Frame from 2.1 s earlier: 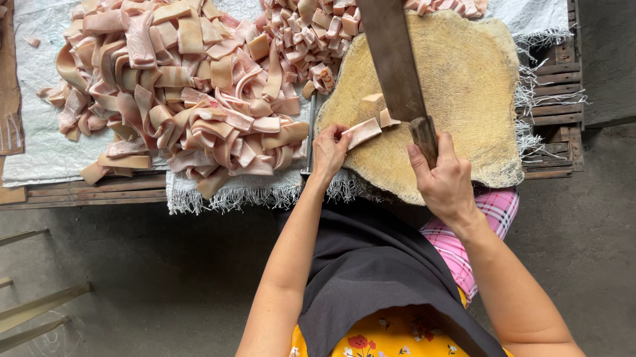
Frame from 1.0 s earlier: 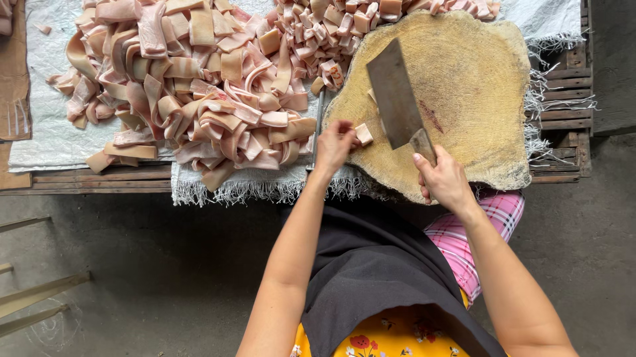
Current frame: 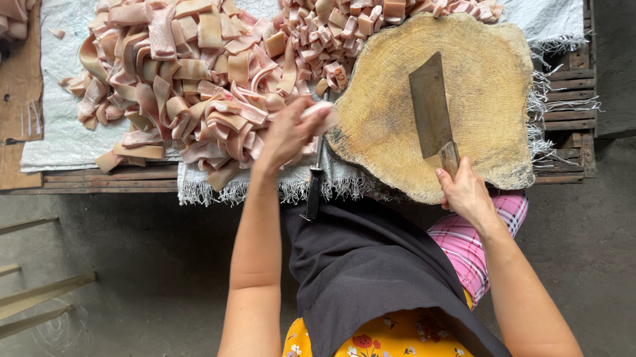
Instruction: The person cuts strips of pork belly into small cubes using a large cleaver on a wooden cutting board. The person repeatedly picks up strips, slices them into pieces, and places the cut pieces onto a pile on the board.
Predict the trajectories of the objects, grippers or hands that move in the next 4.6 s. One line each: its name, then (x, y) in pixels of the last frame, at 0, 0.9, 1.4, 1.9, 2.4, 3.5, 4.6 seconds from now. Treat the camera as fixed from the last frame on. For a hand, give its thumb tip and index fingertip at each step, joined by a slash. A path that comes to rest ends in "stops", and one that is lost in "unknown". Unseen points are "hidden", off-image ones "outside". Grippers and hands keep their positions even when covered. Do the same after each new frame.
large cleaver: (433, 114) (398, 104) (384, 103) (391, 77) (414, 61) (394, 88) (379, 82)
pork belly strip: (318, 116) (369, 129) (364, 127) (369, 127) (368, 127) (362, 130) (362, 135)
left hand: (320, 112)/(320, 117) (350, 129)/(345, 127) (352, 129)/(347, 126) (357, 125)/(354, 123) (361, 125)/(357, 123) (358, 133)/(354, 119) (361, 133)/(357, 120)
right hand: (439, 169)/(455, 172) (413, 155)/(425, 157) (399, 152)/(415, 144) (402, 150)/(412, 144) (417, 141)/(427, 138) (409, 147)/(414, 145) (392, 129)/(398, 130)

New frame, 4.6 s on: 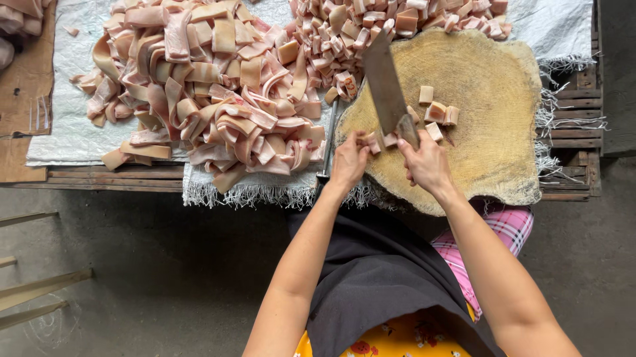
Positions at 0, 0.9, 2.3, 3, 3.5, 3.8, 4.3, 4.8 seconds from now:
large cleaver: (389, 91) (446, 121) (440, 119) (414, 86) (402, 107) (387, 103) (391, 87) (411, 106)
pork belly strip: hidden (281, 137) (384, 135) (376, 139) stops
left hand: (368, 140)/(364, 127) (288, 131)/(288, 132) (355, 133)/(352, 131) (352, 141)/(349, 138) (358, 141)/(357, 138) (363, 140)/(362, 138) (365, 140)/(363, 138) (316, 128)/(315, 123)
right hand: (400, 139)/(406, 139) (452, 175)/(465, 179) (446, 176)/(456, 174) (430, 158)/(442, 152) (421, 167)/(431, 159) (405, 169)/(419, 165) (409, 171)/(419, 166) (426, 175)/(435, 169)

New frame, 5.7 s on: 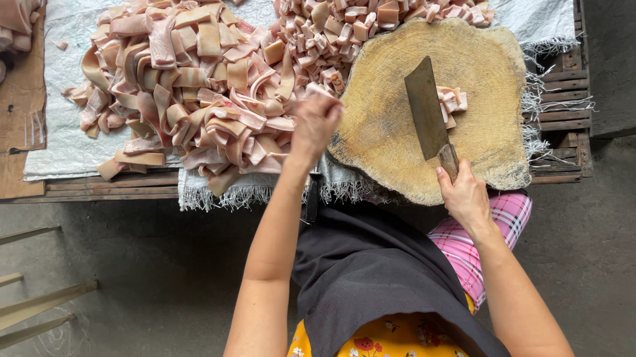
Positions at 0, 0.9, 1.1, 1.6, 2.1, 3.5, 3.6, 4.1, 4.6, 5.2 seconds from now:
large cleaver: (428, 115) (429, 111) (427, 110) (415, 70) (416, 64) (403, 77) (418, 67) (395, 79) (376, 111) (381, 130)
pork belly strip: (320, 97) (371, 108) (387, 125) (373, 139) (369, 140) (365, 136) (370, 134) (373, 131) (364, 139) hidden
left hand: (339, 107)/(339, 107) (361, 103)/(353, 76) (366, 132)/(363, 122) (348, 147)/(344, 143) (348, 148)/(344, 145) (351, 140)/(347, 139) (356, 138)/(353, 137) (358, 136)/(355, 131) (356, 139)/(351, 131) (301, 144)/(302, 120)
right hand: (438, 165)/(453, 163) (439, 167)/(455, 166) (436, 164)/(453, 166) (425, 155)/(434, 154) (429, 149)/(441, 147) (422, 151)/(435, 148) (425, 146)/(437, 147) (416, 156)/(426, 153) (400, 164)/(409, 165) (408, 184)/(417, 177)

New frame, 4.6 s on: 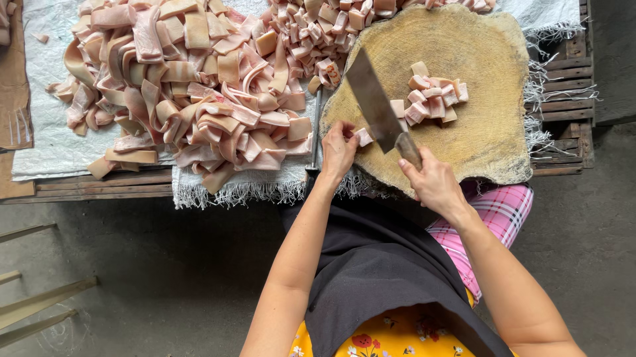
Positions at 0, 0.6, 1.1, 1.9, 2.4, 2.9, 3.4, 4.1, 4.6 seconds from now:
large cleaver: (377, 107) (381, 127) (422, 112) (397, 102) (373, 105) (394, 68) (432, 63) (399, 66) (411, 68)
wide pork belly strip: (299, 128) (301, 127) (291, 126) (356, 133) (352, 134) (366, 130) (366, 131) (368, 130) (362, 131)
left hand: (356, 135)/(350, 127) (299, 139)/(299, 114) (286, 119)/(298, 115) (331, 136)/(327, 131) (331, 136)/(328, 133) (343, 132)/(340, 130) (349, 131)/(346, 130) (352, 128)/(350, 125) (350, 126)/(350, 123)
right hand: (402, 163)/(411, 163) (410, 183)/(419, 175) (434, 170)/(450, 167) (417, 162)/(431, 154) (395, 157)/(412, 151) (407, 145)/(421, 135) (432, 139)/(444, 141) (408, 150)/(420, 141) (422, 148)/(433, 143)

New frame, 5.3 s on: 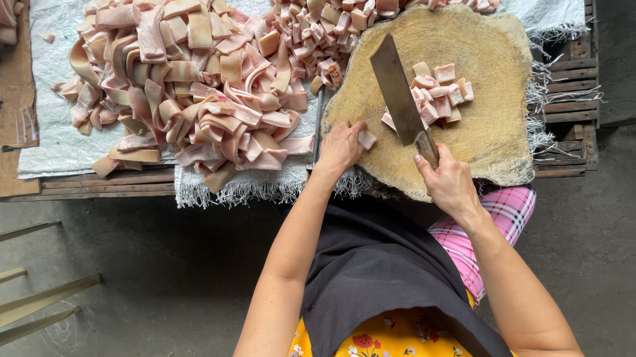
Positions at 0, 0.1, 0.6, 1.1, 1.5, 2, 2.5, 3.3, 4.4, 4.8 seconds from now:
large cleaver: (399, 97) (402, 78) (383, 104) (357, 127) (416, 110) (416, 108) (416, 108) (417, 106) (417, 106) (409, 107)
long pork belly strip: hidden hidden hidden hidden (230, 74) (262, 96) (365, 132) (375, 97) (270, 119) (363, 130)
left hand: (356, 139)/(363, 126) (367, 140)/(361, 125) (363, 137)/(358, 129) (257, 115)/(251, 105) (254, 88)/(243, 82) (264, 98)/(273, 95) (348, 153)/(343, 130) (349, 103)/(348, 87) (257, 119)/(254, 103) (337, 134)/(337, 122)
right hand: (416, 156)/(428, 151) (417, 152)/(431, 144) (409, 158)/(416, 160) (387, 182)/(397, 171) (430, 162)/(447, 158) (428, 161)/(446, 162) (427, 163)/(445, 162) (427, 161)/(446, 158) (428, 161)/(446, 160) (424, 163)/(436, 162)

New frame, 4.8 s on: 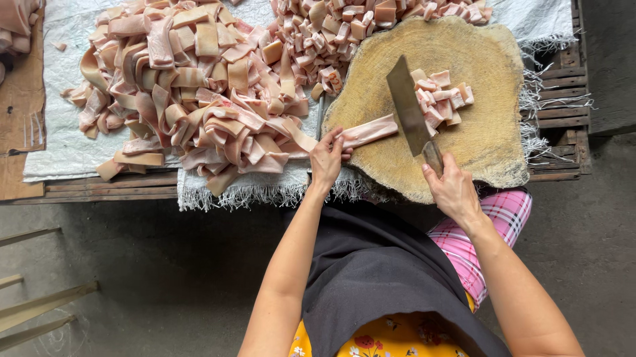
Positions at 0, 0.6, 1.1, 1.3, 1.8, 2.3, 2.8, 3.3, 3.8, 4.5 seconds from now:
large cleaver: (409, 112) (388, 108) (379, 108) (391, 91) (388, 106) (376, 112) (365, 115) (382, 99) (408, 117) (409, 116)
pork belly strip: (293, 131) (293, 131) (293, 131) (293, 131) (293, 131) (293, 131) (293, 131) (305, 137) (310, 119) (378, 123)
left hand: (341, 137)/(341, 127) (340, 140)/(339, 139) (345, 138)/(344, 136) (347, 137)/(345, 137) (352, 133)/(349, 134) (358, 132)/(355, 130) (355, 127)/(353, 125) (302, 139)/(297, 138) (309, 118)/(304, 111) (356, 132)/(350, 129)
right hand: (424, 165)/(436, 164) (409, 157)/(420, 159) (397, 157)/(412, 151) (413, 150)/(424, 137) (406, 158)/(416, 159) (397, 164)/(409, 153) (388, 162)/(402, 152) (405, 163)/(414, 162) (425, 168)/(437, 170) (423, 168)/(438, 165)

